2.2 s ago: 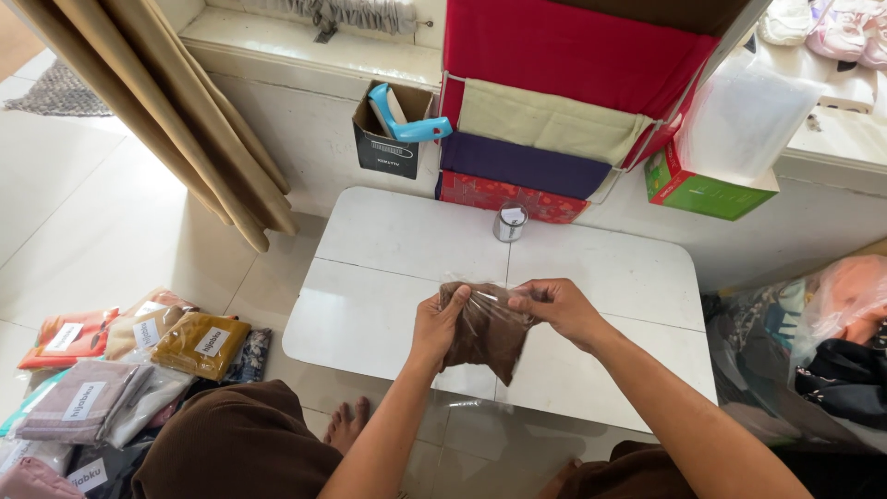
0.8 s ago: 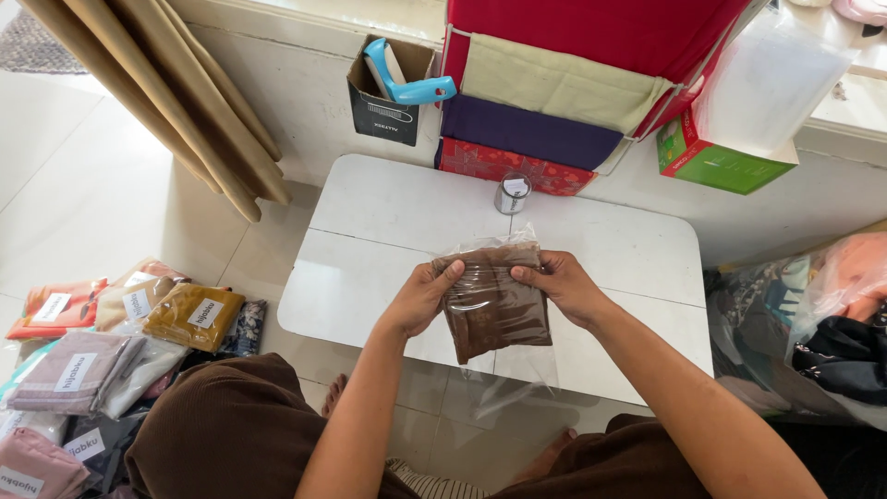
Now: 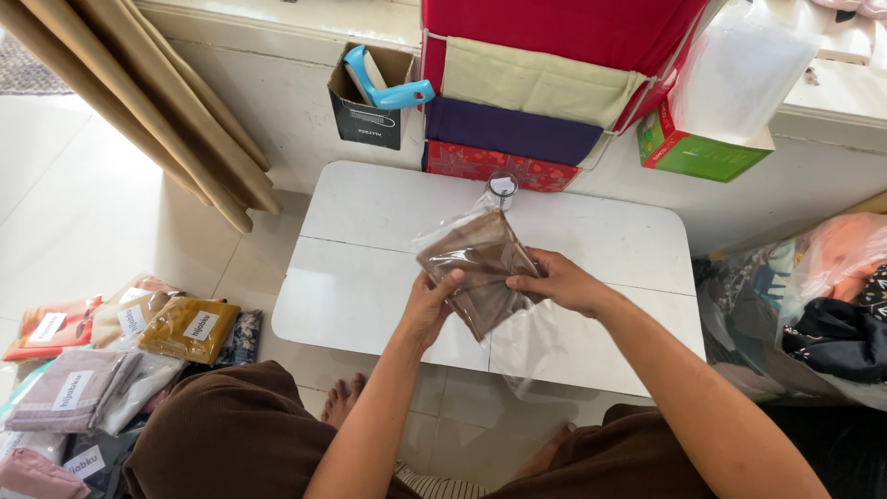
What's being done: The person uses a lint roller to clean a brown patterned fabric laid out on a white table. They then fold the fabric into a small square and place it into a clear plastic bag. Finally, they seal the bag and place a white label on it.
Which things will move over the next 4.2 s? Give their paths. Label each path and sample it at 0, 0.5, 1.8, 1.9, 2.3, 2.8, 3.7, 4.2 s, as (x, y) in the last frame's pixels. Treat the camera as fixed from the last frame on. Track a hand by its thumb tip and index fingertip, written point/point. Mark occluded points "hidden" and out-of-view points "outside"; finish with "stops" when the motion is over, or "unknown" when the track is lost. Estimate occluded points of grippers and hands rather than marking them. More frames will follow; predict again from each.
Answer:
brown folded fabric in clear plastic bag: (481, 272) (488, 290) (488, 276) (488, 276) (478, 276) (499, 238) (481, 271) (484, 294)
left hand: (464, 271)/(453, 254) (447, 272)/(449, 263) (454, 239)/(473, 253) (462, 239)/(470, 262) (433, 235)/(448, 247) (470, 303)/(472, 268) (473, 296)/(462, 278) (477, 272)/(481, 267)
right hand: (507, 282)/(504, 269) (560, 249)/(526, 232) (517, 277)/(518, 250) (525, 258)/(521, 250) (486, 332)/(492, 285) (507, 304)/(514, 297) (493, 336)/(496, 288) (495, 284)/(507, 302)

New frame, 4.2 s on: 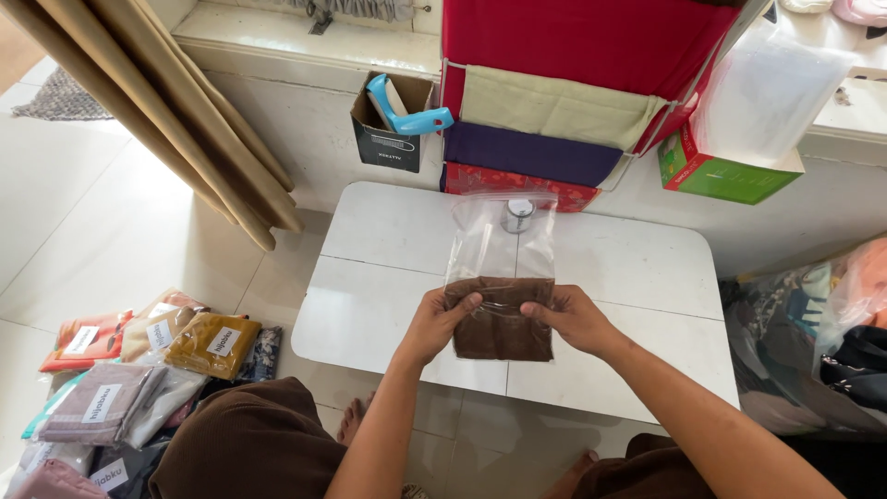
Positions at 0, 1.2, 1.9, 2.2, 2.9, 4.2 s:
brown folded fabric in clear plastic bag: (500, 312) (454, 305) (450, 309) (448, 309) (449, 309) (456, 313)
white hijabku label: hidden hidden hidden hidden (520, 212) (506, 318)
left hand: (493, 290)/(498, 285) (480, 301)/(465, 265) (474, 301)/(461, 270) (473, 300)/(459, 268) (472, 300)/(459, 268) (439, 289)/(438, 275)
right hand: (511, 302)/(524, 321) (577, 318)/(577, 297) (526, 209)/(519, 205) (525, 220)/(521, 211) (532, 203)/(528, 201) (516, 319)/(517, 307)

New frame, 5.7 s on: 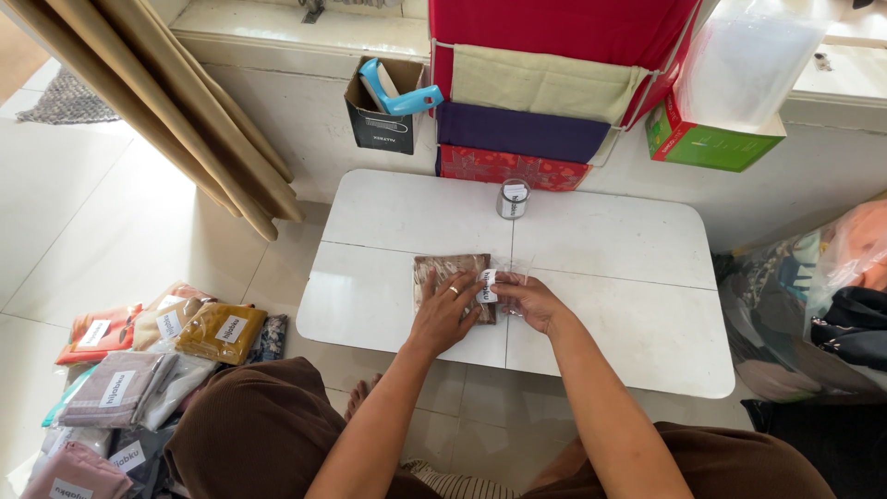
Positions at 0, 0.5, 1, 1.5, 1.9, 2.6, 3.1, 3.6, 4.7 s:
brown folded fabric in clear plastic bag: (453, 287) (458, 288) (459, 291) (473, 285) (484, 281) (458, 281) (455, 274) (448, 321) (474, 271)
white hijabku label: (488, 286) (483, 277) (479, 286) (482, 285) (486, 286) (450, 283) (445, 276) (448, 324) (474, 292)
left hand: (478, 308)/(484, 282) (480, 309)/(499, 275) (426, 275)/(415, 270) (440, 282)/(434, 261) (452, 280)/(446, 254) (421, 280)/(403, 261) (416, 279)/(397, 264) (449, 275)/(428, 276) (438, 244)/(443, 238)
right hand: (491, 290)/(492, 277) (490, 293)/(487, 281) (478, 296)/(483, 280) (486, 287)/(497, 275) (489, 281)/(500, 274) (529, 294)/(528, 276) (549, 281)/(558, 252) (480, 304)/(487, 310) (522, 252)/(520, 247)

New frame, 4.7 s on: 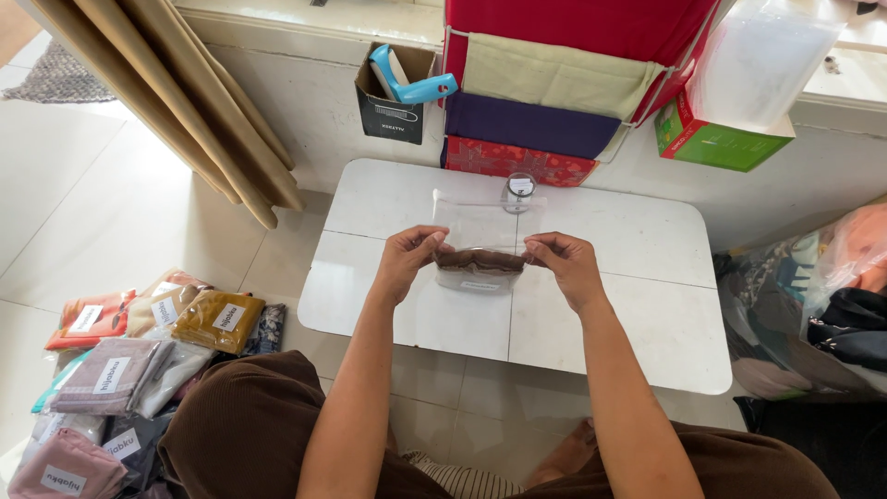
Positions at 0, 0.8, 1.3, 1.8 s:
white hijabku label: (480, 284) (479, 299) (492, 299) hidden
left hand: (445, 235)/(449, 230) (463, 265)/(442, 262) (475, 272)/(456, 244) (489, 299)/(490, 261)
right hand: (528, 245)/(526, 241) (503, 278)/(508, 264) (515, 268)/(538, 245) (487, 288)/(491, 255)

